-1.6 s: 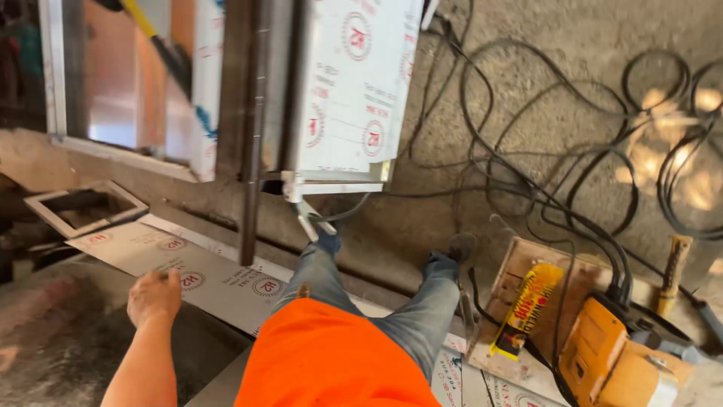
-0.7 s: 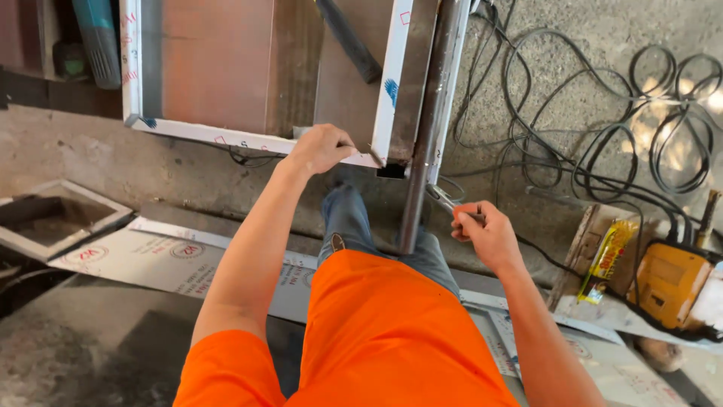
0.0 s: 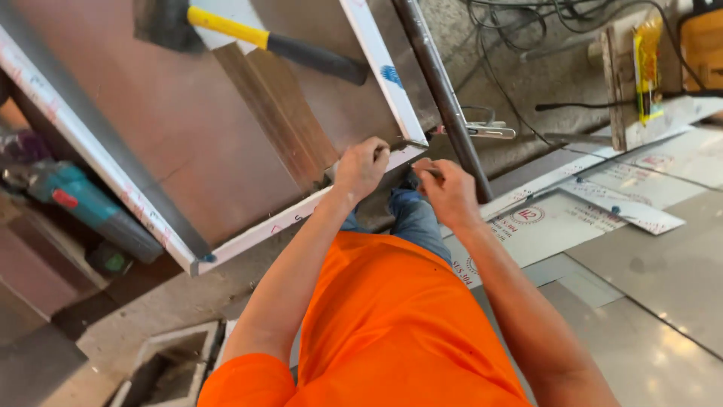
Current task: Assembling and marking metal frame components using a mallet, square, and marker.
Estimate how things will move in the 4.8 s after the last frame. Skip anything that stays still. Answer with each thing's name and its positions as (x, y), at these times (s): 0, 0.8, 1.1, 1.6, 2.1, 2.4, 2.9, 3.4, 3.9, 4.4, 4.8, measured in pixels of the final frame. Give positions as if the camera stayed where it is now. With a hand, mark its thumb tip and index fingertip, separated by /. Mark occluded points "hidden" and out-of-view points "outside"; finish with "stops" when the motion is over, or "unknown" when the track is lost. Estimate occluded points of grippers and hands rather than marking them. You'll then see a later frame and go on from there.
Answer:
small flat metal plate: (429, 172) (444, 234) (455, 216) (426, 181) (439, 185) (434, 201) (437, 201) (433, 212) hidden hidden hidden
small metal hinge: (382, 148) hidden hidden (388, 185) (392, 170) (389, 171) (394, 170) (398, 170) (400, 171) (390, 182) (396, 187)
left hand: (387, 150)/(387, 148) (384, 163)/(369, 153) (393, 190)/(378, 180) (401, 195)/(397, 176) (400, 174)/(399, 171) (398, 174)/(398, 173) (400, 175)/(398, 172) (396, 176)/(397, 172) (397, 175)/(394, 180) (381, 186)/(381, 185) (401, 211)/(402, 205)
right hand: (424, 174)/(422, 169) (445, 237)/(442, 242) (452, 219)/(452, 225) (421, 184)/(428, 180) (435, 190)/(442, 173) (422, 203)/(428, 186) (433, 200)/(433, 199) (431, 209)/(438, 186) (422, 208)/(413, 197) (403, 181)/(399, 193) (395, 187)/(393, 196)

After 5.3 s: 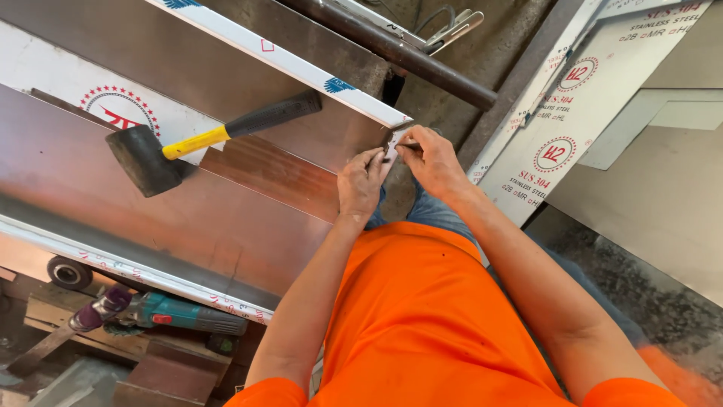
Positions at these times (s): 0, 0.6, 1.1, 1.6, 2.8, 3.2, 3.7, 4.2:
small flat metal plate: (407, 146) (397, 140) (428, 160) (392, 161) (415, 170) (422, 148) (411, 144) (429, 147)
left hand: (382, 156)/(380, 149) (387, 159)/(381, 149) (389, 159)/(382, 148) (382, 159)/(375, 150) (393, 147)/(387, 134) (392, 139)/(387, 138) (384, 146)/(382, 140) (387, 143)/(381, 143)
right hand: (402, 150)/(404, 144) (396, 151)/(396, 142) (426, 168)/(428, 163) (396, 151)/(388, 153) (418, 160)/(417, 161) (416, 151)/(412, 150) (405, 151)/(407, 146) (421, 152)/(419, 149)

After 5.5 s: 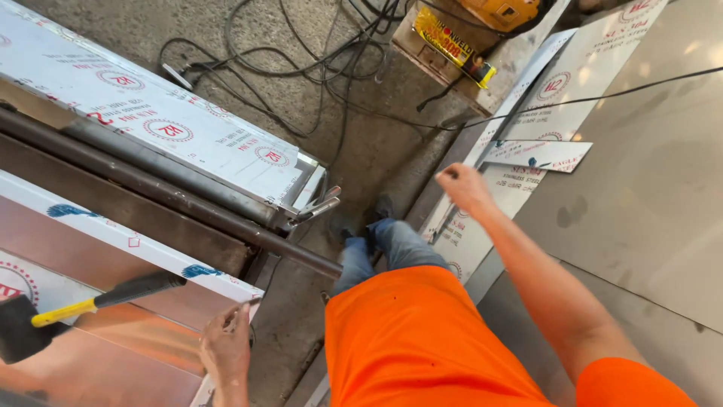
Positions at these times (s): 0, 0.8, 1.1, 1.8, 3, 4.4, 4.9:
small flat metal plate: hidden hidden hidden hidden (419, 73) (311, 288) (299, 281)
steel try square with dark handle: hidden outside outside outside (253, 16) (280, 311) (280, 310)
left hand: (249, 309)/(238, 308) (465, 21)/(457, 12) outside outside (315, 75)/(245, 42) (280, 312)/(267, 320) (281, 309)/(266, 322)
right hand: (440, 173)/(443, 177) outside outside outside (412, 105)/(393, 75) (311, 275)/(306, 280) (301, 271)/(294, 278)

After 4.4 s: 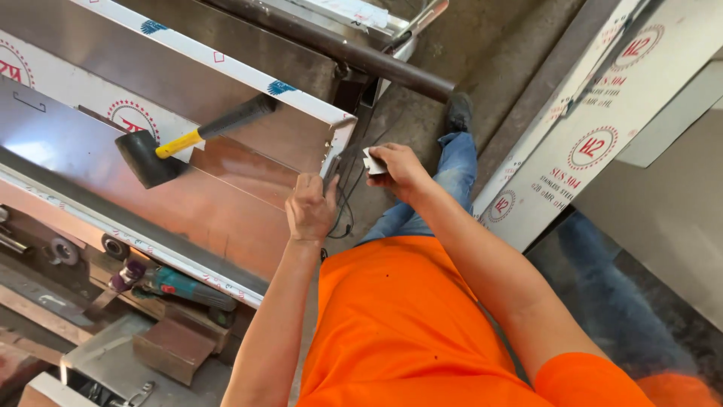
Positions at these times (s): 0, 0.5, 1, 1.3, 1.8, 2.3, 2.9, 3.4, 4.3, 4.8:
small flat metal plate: (374, 162) (360, 155) (358, 155) (358, 157) (426, 150) hidden hidden (396, 183) (378, 151) (370, 136)
steel try square with dark handle: (332, 171) (333, 171) (335, 169) (334, 167) (318, 149) (241, 90) (241, 113) (332, 108) (350, 102) (349, 104)
left hand: (336, 178)/(322, 186) (338, 177)/(323, 189) (337, 177)/(322, 188) (337, 179)/(323, 186) (318, 171)/(303, 181) (252, 117)/(236, 122) (249, 130)/(249, 107) (316, 121)/(328, 110) (321, 114)/(339, 111) (322, 116)/(338, 115)
right hand: (374, 147)/(368, 153) (362, 143)/(355, 152) (358, 142)/(354, 149) (355, 146)/(357, 152) (426, 141)/(422, 150) (322, 202)/(327, 194) (324, 221)/(330, 213) (377, 189)/(386, 193) (371, 124)/(376, 135) (370, 127)/(376, 135)

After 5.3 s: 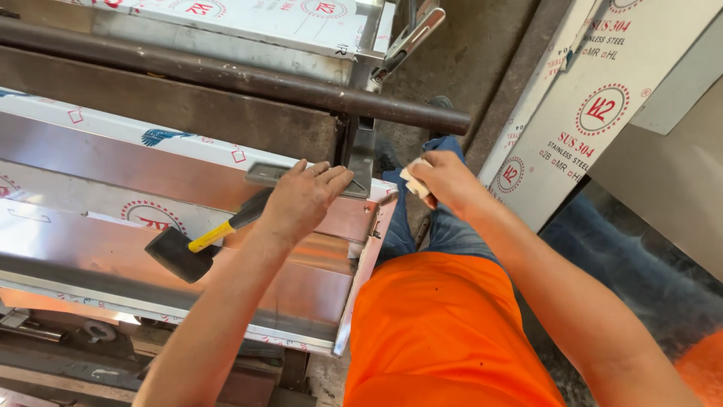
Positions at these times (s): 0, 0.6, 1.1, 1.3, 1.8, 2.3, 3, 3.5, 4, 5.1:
small flat metal plate: (415, 179) (423, 226) (391, 204) (385, 194) (386, 189) (393, 200) (402, 217) (353, 213) (339, 207) (320, 173)
steel try square with dark handle: (356, 183) (306, 239) (353, 196) (355, 187) (357, 183) (354, 183) (260, 251) (256, 261) (273, 281) (273, 281)
small metal hinge: (375, 230) (375, 230) (375, 230) (375, 230) (375, 230) (375, 230) (375, 230) (375, 230) (355, 236) (369, 218)
left hand: (332, 189)/(346, 173) (292, 262)/(295, 250) (339, 220)/(347, 199) (341, 216)/(351, 193) (342, 214)/(353, 193) (341, 214)/(353, 190) (264, 276)/(260, 259) (286, 277)/(258, 266) (368, 250)/(346, 251) (367, 223)/(352, 228)
right hand: (409, 165)/(408, 178) (421, 216)/(419, 224) (385, 200)/(389, 203) (382, 187)/(387, 190) (384, 181)/(390, 178) (369, 214)/(382, 216) (390, 220)/(396, 217) (352, 219)/(356, 211) (340, 210)/(343, 198) (333, 187)/(332, 160)

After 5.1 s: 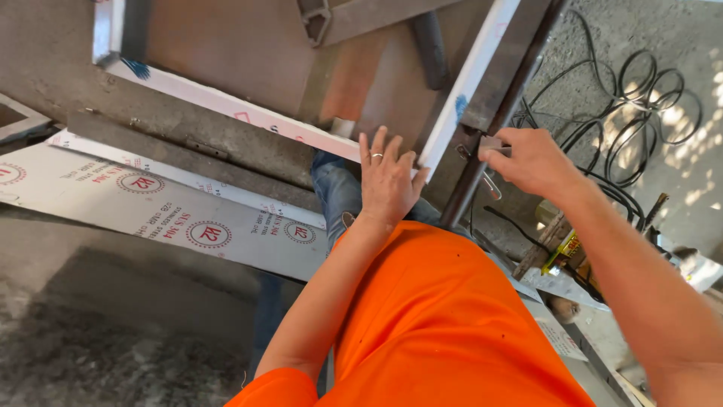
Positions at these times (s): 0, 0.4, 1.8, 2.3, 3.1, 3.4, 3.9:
small flat metal plate: (490, 147) (422, 142) (451, 141) (456, 141) (419, 138) stops
right hand: (482, 160)/(495, 158) (425, 145)/(437, 138) (452, 150)/(451, 144) (456, 148)/(456, 148) (419, 143)/(422, 136) (425, 141)/(430, 141) (422, 145)/(429, 144)

